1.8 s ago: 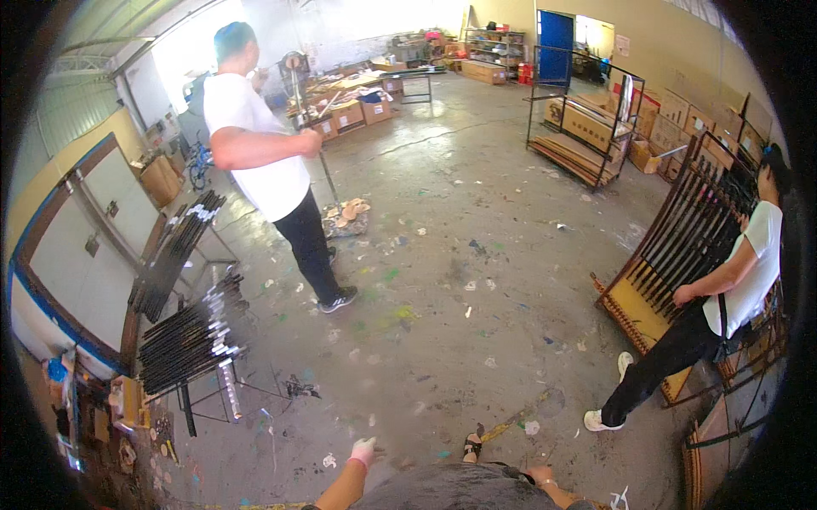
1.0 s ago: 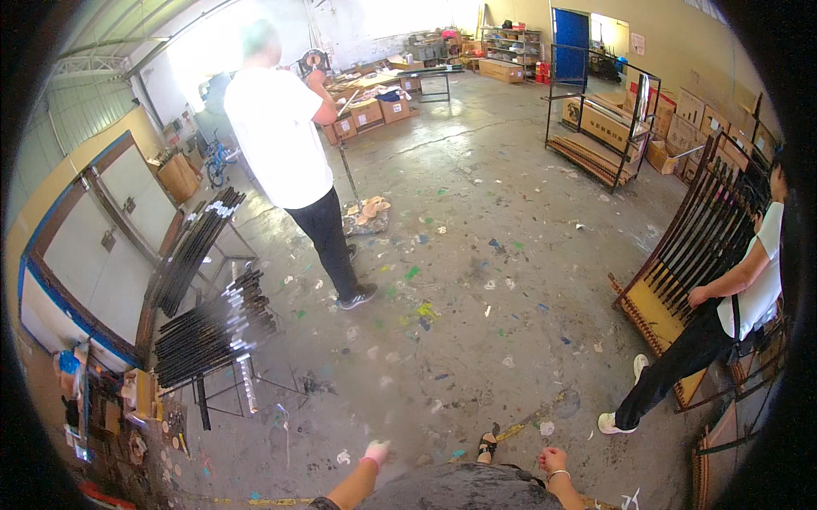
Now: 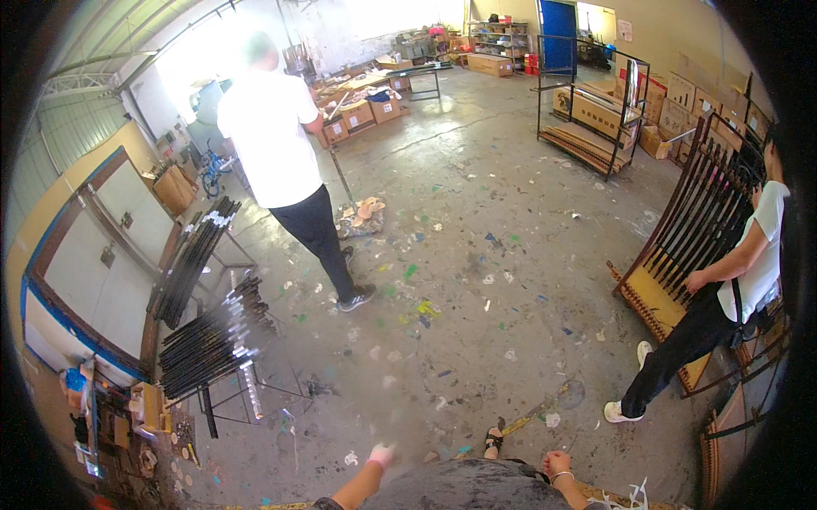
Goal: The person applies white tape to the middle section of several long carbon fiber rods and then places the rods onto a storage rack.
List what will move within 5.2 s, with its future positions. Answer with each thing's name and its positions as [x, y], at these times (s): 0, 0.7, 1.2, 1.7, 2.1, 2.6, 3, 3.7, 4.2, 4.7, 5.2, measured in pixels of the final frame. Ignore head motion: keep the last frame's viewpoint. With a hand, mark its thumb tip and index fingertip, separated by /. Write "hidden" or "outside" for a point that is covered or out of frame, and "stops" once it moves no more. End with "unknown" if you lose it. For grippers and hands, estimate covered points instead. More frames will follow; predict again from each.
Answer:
long black carbon fiber rod: hidden hidden hidden hidden hidden hidden hidden [299, 123] [299, 123] [299, 123] [398, 188]
strip of white tape: hidden hidden hidden hidden hidden hidden hidden [334, 188] [334, 188] [334, 188] [350, 221]
left hand: [395, 443]/[394, 447] [395, 446]/[391, 446] [393, 447]/[391, 448] [399, 446]/[398, 449] [399, 447]/[397, 449] [398, 448]/[396, 448] [396, 451]/[395, 453] [389, 450]/[385, 452] [393, 445]/[390, 446] [396, 379]/[385, 370] [337, 250]/[323, 233]
right hand: [547, 454]/[546, 455] [546, 462]/[545, 463] [544, 464]/[542, 467] [546, 464]/[545, 465] [545, 468]/[544, 468] [551, 469]/[550, 469] [558, 465]/[556, 467] [553, 462]/[553, 463] [554, 464]/[553, 465] [560, 440]/[558, 442] [563, 453]/[561, 456]

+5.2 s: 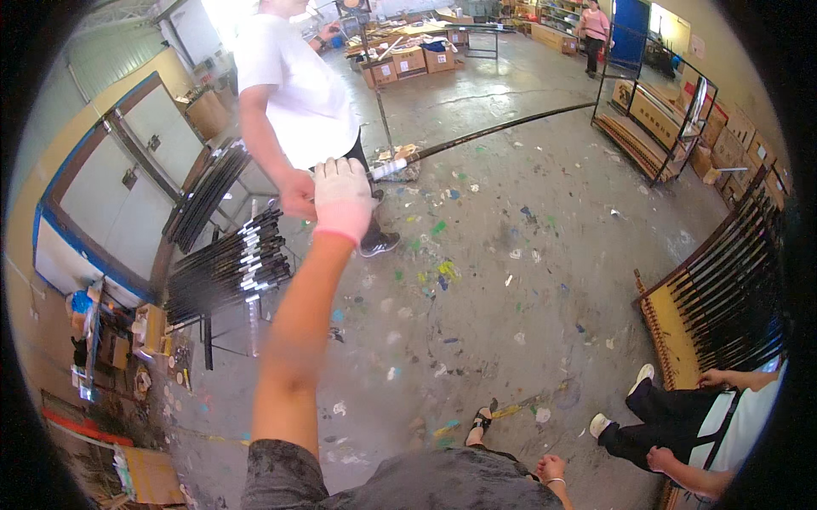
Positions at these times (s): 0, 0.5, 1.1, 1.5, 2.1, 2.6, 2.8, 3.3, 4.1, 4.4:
long black carbon fiber rod: [453, 142] [530, 149] [636, 235] [622, 239] [638, 297] [586, 247] [569, 227] [556, 298] [675, 404] [723, 366]
strip of white tape: [389, 168] [465, 193] [544, 292] [539, 316] [605, 351] [601, 344] [598, 353] [576, 498] outside outside
left hand: [369, 198]/[357, 177] [449, 219]/[441, 214] [528, 328]/[533, 332] [530, 358]/[540, 342] [516, 377]/[515, 371] [521, 329]/[519, 332] [516, 316]/[512, 321] [533, 327]/[529, 336] [669, 377]/[675, 380] [678, 378]/[676, 393]
right hand: [545, 457]/[542, 458] [551, 416]/[552, 417] [545, 330]/[544, 319] [561, 354]/[563, 350] [691, 373]/[689, 378] [674, 413]/[673, 416] [664, 423]/[665, 425] outside unknown

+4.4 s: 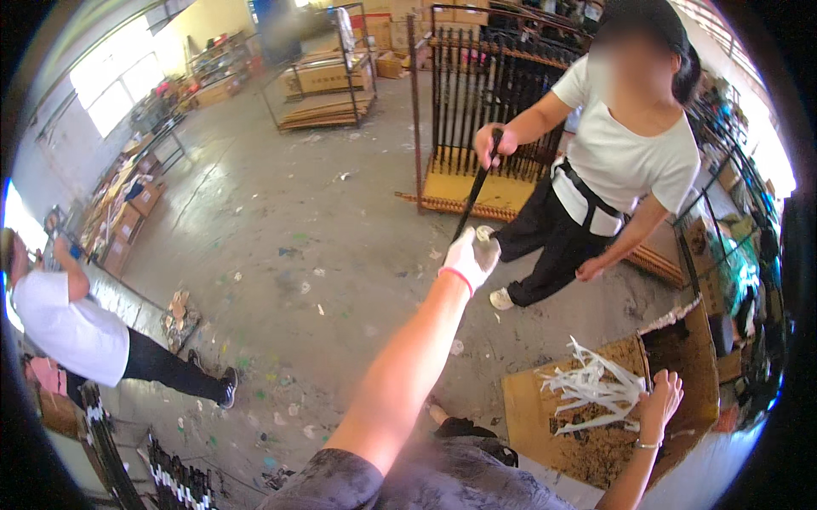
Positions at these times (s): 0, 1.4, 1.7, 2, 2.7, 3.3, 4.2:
left hand: [468, 229]/[482, 237] [346, 488]/[351, 487] [350, 477]/[353, 477] [351, 484]/[358, 486] [361, 489]/[368, 490] [353, 476]/[356, 475] [357, 480]/[359, 482]
right hand: [647, 395]/[659, 380] [441, 369]/[445, 371] [478, 401]/[485, 405] [474, 395]/[480, 399] [461, 384]/[464, 387] stops

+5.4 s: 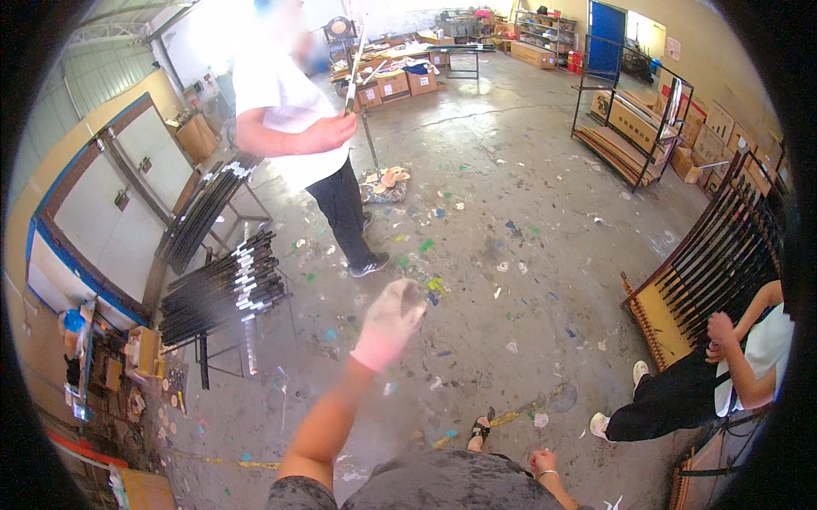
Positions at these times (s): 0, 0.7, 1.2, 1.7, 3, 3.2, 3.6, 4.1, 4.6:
long black carbon fiber rod: [355, 66] [485, 158] [575, 179] [596, 190] [578, 204] [578, 200] [577, 201] [584, 207] [573, 209]
strip of white tape: [350, 97] [410, 187] [577, 252] [593, 283] [608, 340] [617, 345] [624, 351] [629, 356] [639, 398]
left hand: [419, 309]/[409, 287] [377, 216]/[366, 209] [523, 292]/[525, 286] [537, 312]/[541, 310] [530, 323]/[540, 331] [546, 320]/[550, 321] [547, 316]/[545, 315] [547, 304]/[554, 306] [541, 296]/[540, 303]
right hand: [532, 452]/[532, 454] [535, 463]/[532, 465] [551, 317]/[556, 304] [554, 315]/[556, 307] [688, 406]/[687, 409] [696, 423]/[694, 426] [703, 440]/[701, 441] [707, 452]/[704, 456] [691, 475]/[690, 476]

